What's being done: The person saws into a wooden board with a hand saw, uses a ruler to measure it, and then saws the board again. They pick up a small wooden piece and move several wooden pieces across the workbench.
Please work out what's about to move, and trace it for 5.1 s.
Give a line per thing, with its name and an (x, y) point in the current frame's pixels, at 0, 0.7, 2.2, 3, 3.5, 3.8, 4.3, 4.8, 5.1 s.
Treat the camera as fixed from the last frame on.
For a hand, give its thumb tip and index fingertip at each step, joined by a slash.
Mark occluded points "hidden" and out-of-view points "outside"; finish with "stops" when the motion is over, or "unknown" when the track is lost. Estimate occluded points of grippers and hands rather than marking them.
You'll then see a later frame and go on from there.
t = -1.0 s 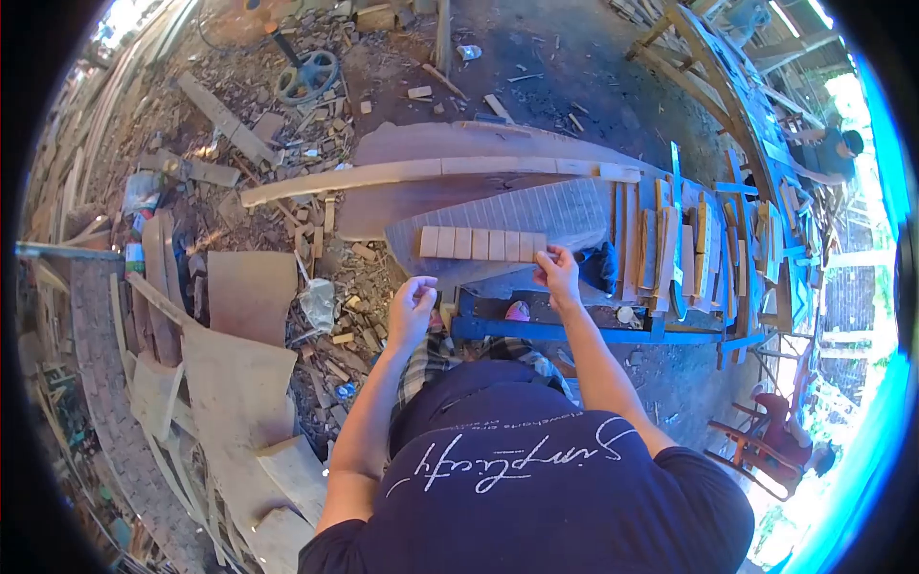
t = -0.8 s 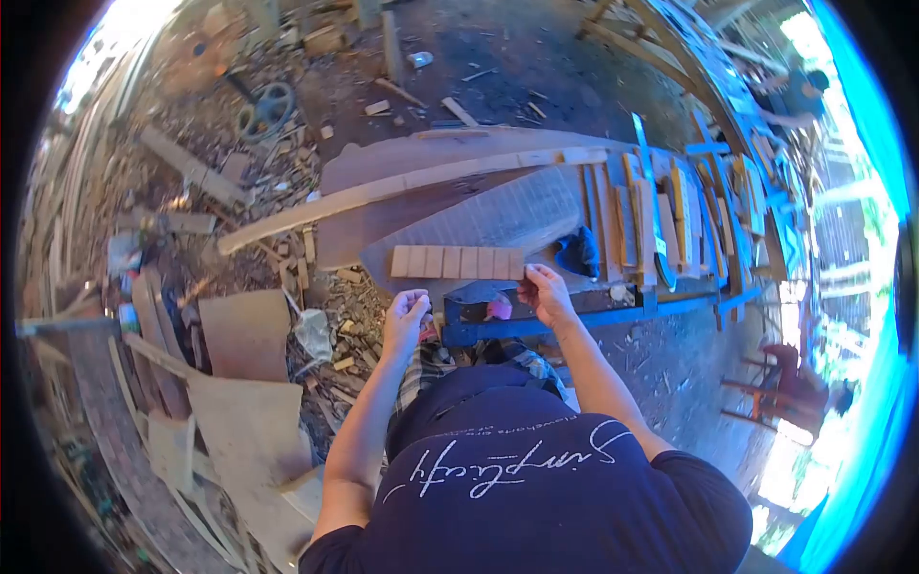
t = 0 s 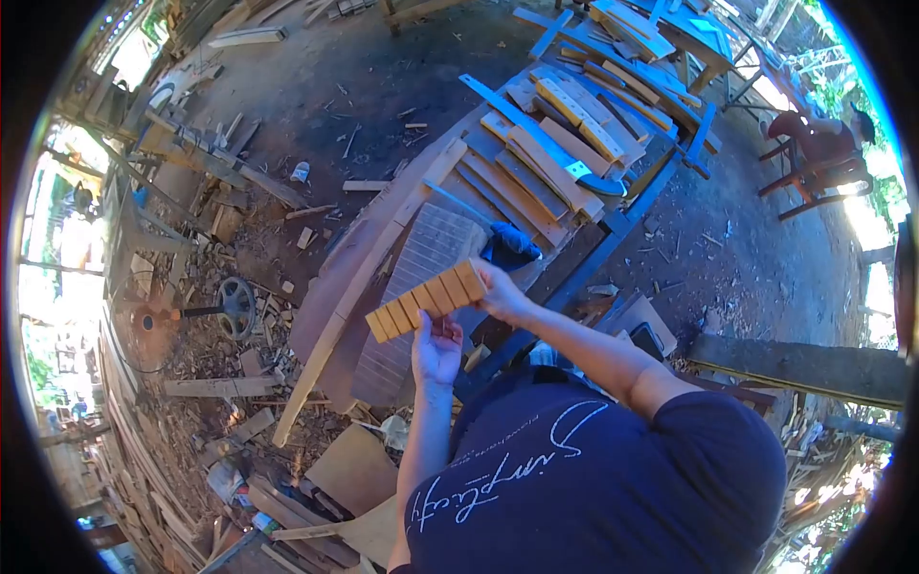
wooden block with saw cuts: (425, 300) (416, 284) (404, 311) (402, 312) (398, 317) (399, 314) stops
small saw with dark blue handle: (504, 237) (504, 237) (556, 156) (611, 109) (620, 104) stops
yellowish wooden piece with holes: (579, 119) (579, 119) (579, 119) (579, 119) (579, 119) (579, 119) (579, 119) (575, 109) (587, 95)
left hand: (416, 314)/(429, 307) (408, 298)/(420, 292) (400, 322)/(410, 325) (398, 324)/(412, 327) (393, 330)/(407, 333) (392, 328)/(410, 331) (394, 324)/(417, 329) (396, 329)/(405, 335) (397, 325)/(417, 331)
right hand: (459, 276)/(457, 282) (465, 259)/(460, 260) (547, 168)/(562, 141) (609, 128)/(615, 106) (619, 126)/(614, 108) (619, 128)/(614, 112) (589, 140)/(590, 126) (589, 133)/(599, 116) (600, 116)/(610, 99)

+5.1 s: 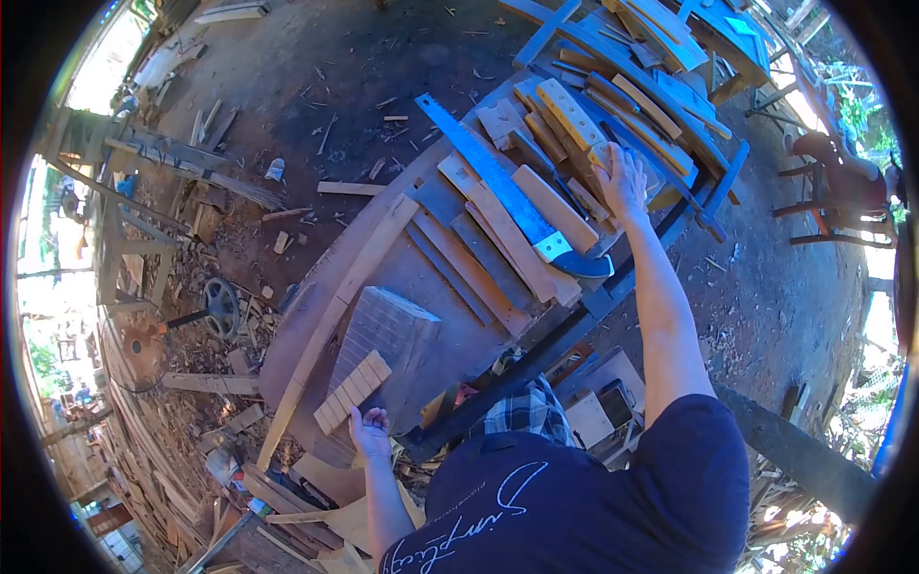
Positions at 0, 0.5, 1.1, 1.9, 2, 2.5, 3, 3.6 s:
large hand saw: (498, 181) (498, 181) (498, 181) (498, 181) (498, 181) (498, 181) (499, 180) (528, 169)
short smooth wooden plank: (556, 208) (556, 208) (556, 208) (556, 208) (550, 203) (571, 166) (563, 184) (563, 184)
small dark wooden piece: (531, 155) (531, 155) (539, 125) (542, 154) (542, 154) hidden hidden hidden
right hand: (597, 165)/(614, 142) (563, 183)/(571, 177) (557, 150)/(568, 145) (553, 194)/(559, 190) (551, 199)/(559, 195) (568, 173)/(584, 160) (548, 227)/(557, 206) (590, 240)/(598, 232)

